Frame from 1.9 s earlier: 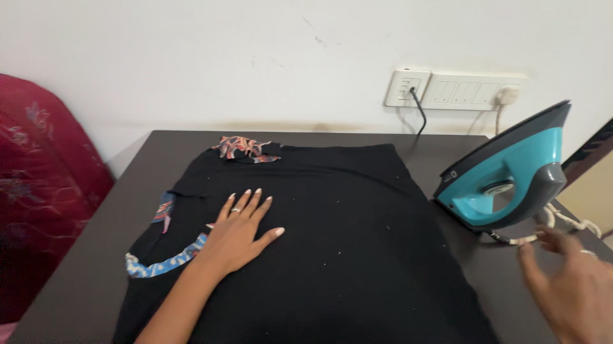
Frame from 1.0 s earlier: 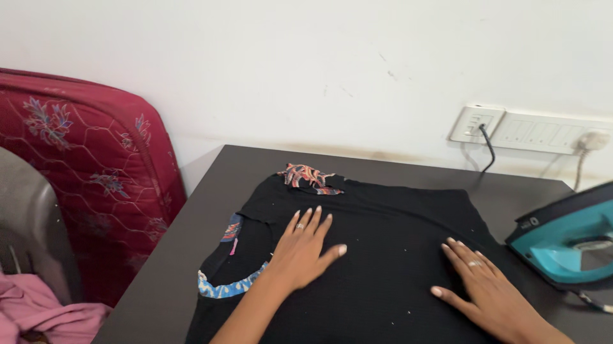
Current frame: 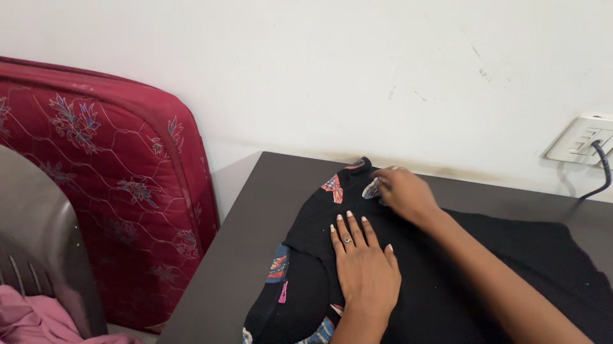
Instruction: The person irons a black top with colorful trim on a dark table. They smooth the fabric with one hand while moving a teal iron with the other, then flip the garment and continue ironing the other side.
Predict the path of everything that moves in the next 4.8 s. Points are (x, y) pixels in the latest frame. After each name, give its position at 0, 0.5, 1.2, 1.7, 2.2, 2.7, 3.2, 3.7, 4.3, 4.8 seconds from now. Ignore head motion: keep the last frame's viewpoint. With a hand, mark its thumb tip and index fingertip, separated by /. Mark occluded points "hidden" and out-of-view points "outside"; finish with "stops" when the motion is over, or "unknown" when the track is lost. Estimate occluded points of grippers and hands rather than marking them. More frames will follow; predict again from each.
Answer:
black top with colorful trim: (436, 311) (436, 312) (434, 313) (427, 308) (424, 306) (430, 309) (426, 310) (427, 305) (430, 312) (430, 315)
left hand: (389, 246)/(359, 218) (390, 250)/(359, 219) (389, 250)/(361, 218) (389, 250)/(360, 219) (389, 251)/(360, 216) (392, 247)/(352, 213) (391, 247)/(351, 211) (392, 247)/(351, 211) (394, 250)/(352, 213) (381, 243)/(338, 209)
right hand: (380, 184)/(375, 177) (326, 187)/(319, 173) (386, 178)/(385, 175) (354, 168)/(352, 170) (349, 167)/(348, 167) (350, 167)/(348, 166) (345, 168)/(345, 168) (340, 162)/(338, 161) (390, 191)/(385, 174) (350, 185)/(350, 167)

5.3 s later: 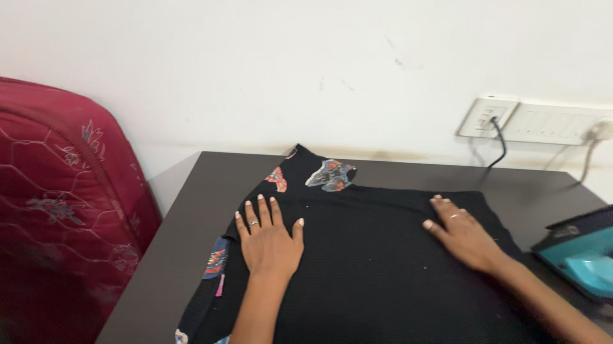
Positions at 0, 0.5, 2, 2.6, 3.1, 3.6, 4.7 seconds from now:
black top with colorful trim: (369, 291) (373, 293) (374, 305) (373, 302) (367, 303) (374, 319) (390, 328)
left hand: (299, 221)/(268, 199) (349, 232)/(324, 200) (348, 243)/(318, 211) (349, 244)/(318, 210) (348, 244)/(319, 208) (348, 247)/(318, 211) outside/(408, 274)
right hand: (426, 222)/(436, 195) (431, 204)/(428, 190) (394, 246)/(414, 212) (447, 216)/(462, 202) (421, 231)/(436, 202) (472, 325)/(490, 275) (598, 299)/outside

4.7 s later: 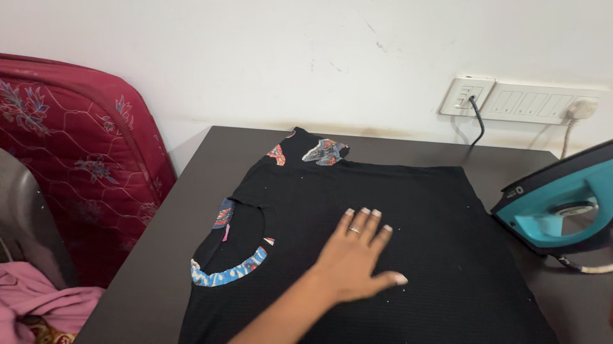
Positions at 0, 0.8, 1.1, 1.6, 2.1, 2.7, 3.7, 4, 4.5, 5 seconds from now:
black top with colorful trim: (364, 268) (362, 267) (357, 262) (353, 258) (350, 264) (346, 261) (346, 259) (347, 260) (347, 263) (348, 269)
teal and grey iron: (565, 205) (475, 218) (391, 275) (360, 251) (333, 228) (326, 220) (298, 195) (288, 187) stops
left hand: (403, 280)/(384, 226) (300, 214)/(280, 189) (259, 202)/(248, 185) (217, 203)/(232, 188) (222, 197)/(229, 186) (233, 179)/(233, 181) (230, 182)/(226, 187) (230, 180)/(226, 185) (228, 182)/(225, 184) (227, 184)/(222, 178)
right hand: (554, 249)/(587, 224) (479, 228)/(482, 189) (407, 264)/(403, 231) (387, 230)/(377, 205) (356, 209)/(361, 188) (340, 200)/(354, 185) (306, 182)/(325, 156) (294, 174)/(312, 149) (286, 168)/(307, 144) (281, 168)/(304, 143)

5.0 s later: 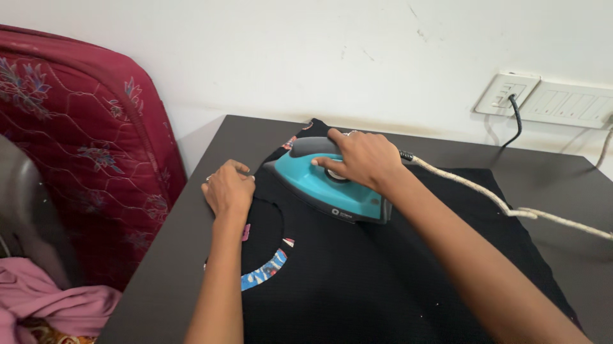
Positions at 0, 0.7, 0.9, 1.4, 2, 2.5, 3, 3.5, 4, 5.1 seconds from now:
black top with colorful trim: (374, 272) (374, 268) (371, 269) (370, 268) (366, 264) (369, 269) (366, 268) (365, 265) (360, 266) (359, 264)
teal and grey iron: (329, 180) (330, 178) (329, 180) (331, 178) (392, 243) (391, 206) (383, 200) (445, 219) (458, 242) (439, 207)
left hand: (250, 179)/(245, 171) (245, 179)/(241, 170) (245, 179)/(241, 171) (244, 177)/(250, 171) (267, 181)/(267, 161) (308, 186)/(303, 165) (306, 188)/(308, 168) (305, 188)/(306, 168) (358, 165)/(358, 159) (359, 180)/(355, 164)
right hand: (313, 164)/(335, 139) (313, 162)/(337, 134) (314, 165)/(338, 135) (316, 162)/(342, 137) (382, 226)/(403, 191) (374, 177)/(407, 170) (380, 179)/(399, 164) (439, 190)/(470, 186) (451, 214)/(485, 206) (429, 181)/(460, 179)

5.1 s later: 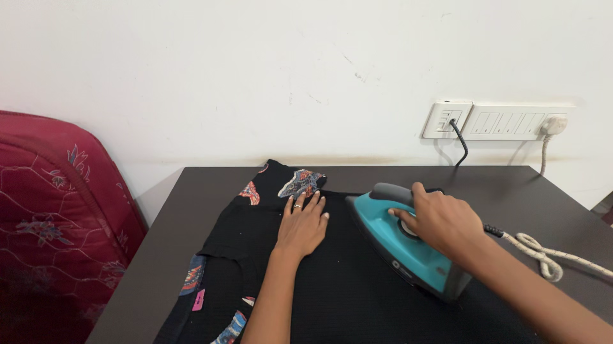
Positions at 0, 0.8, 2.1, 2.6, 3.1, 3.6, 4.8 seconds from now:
teal and grey iron: (404, 239) (412, 241) (453, 254) (457, 255) (477, 248) (478, 247) (453, 263)
left hand: (326, 215)/(322, 198) (334, 220)/(331, 197) (336, 226)/(325, 195) (335, 229)/(326, 201) (335, 227)/(327, 200) (407, 219)/(405, 206) (351, 230)/(337, 205)
right hand: (391, 214)/(421, 207) (399, 213)/(431, 208) (438, 222)/(475, 224) (443, 220)/(478, 227) (464, 217)/(497, 223) (468, 212)/(501, 216) (439, 227)/(468, 225)

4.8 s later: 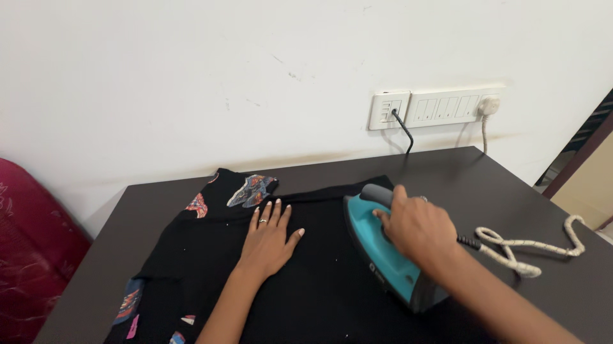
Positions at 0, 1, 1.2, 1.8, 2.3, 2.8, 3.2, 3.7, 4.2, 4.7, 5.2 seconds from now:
black top with colorful trim: (287, 306) (286, 300) (289, 298) (287, 302) (295, 298) (298, 304) (302, 309) (304, 313) (301, 309) (320, 323) (324, 311)
teal and grey iron: (391, 247) (371, 230) (371, 229) (370, 224) (403, 221) (413, 215) (415, 220) (362, 296) (424, 284) (476, 271) (476, 229)
left hand: (300, 229)/(286, 207) (300, 198)/(294, 193) (295, 193)/(292, 194) (299, 200)/(299, 195) (315, 218)/(305, 196) (312, 223)/(300, 201) (246, 253)/(234, 231) (247, 253)/(234, 228) (250, 253)/(242, 228) outside/(402, 309) (396, 329)/(390, 295)
right hand: (374, 214)/(401, 208) (357, 203)/(379, 186) (358, 203)/(380, 185) (356, 197)/(379, 181) (389, 191)/(414, 188) (398, 186)/(423, 185) (397, 188)/(425, 186) (346, 253)/(375, 247) (409, 240)/(439, 236) (470, 233)/(508, 225) (459, 196)/(494, 179)

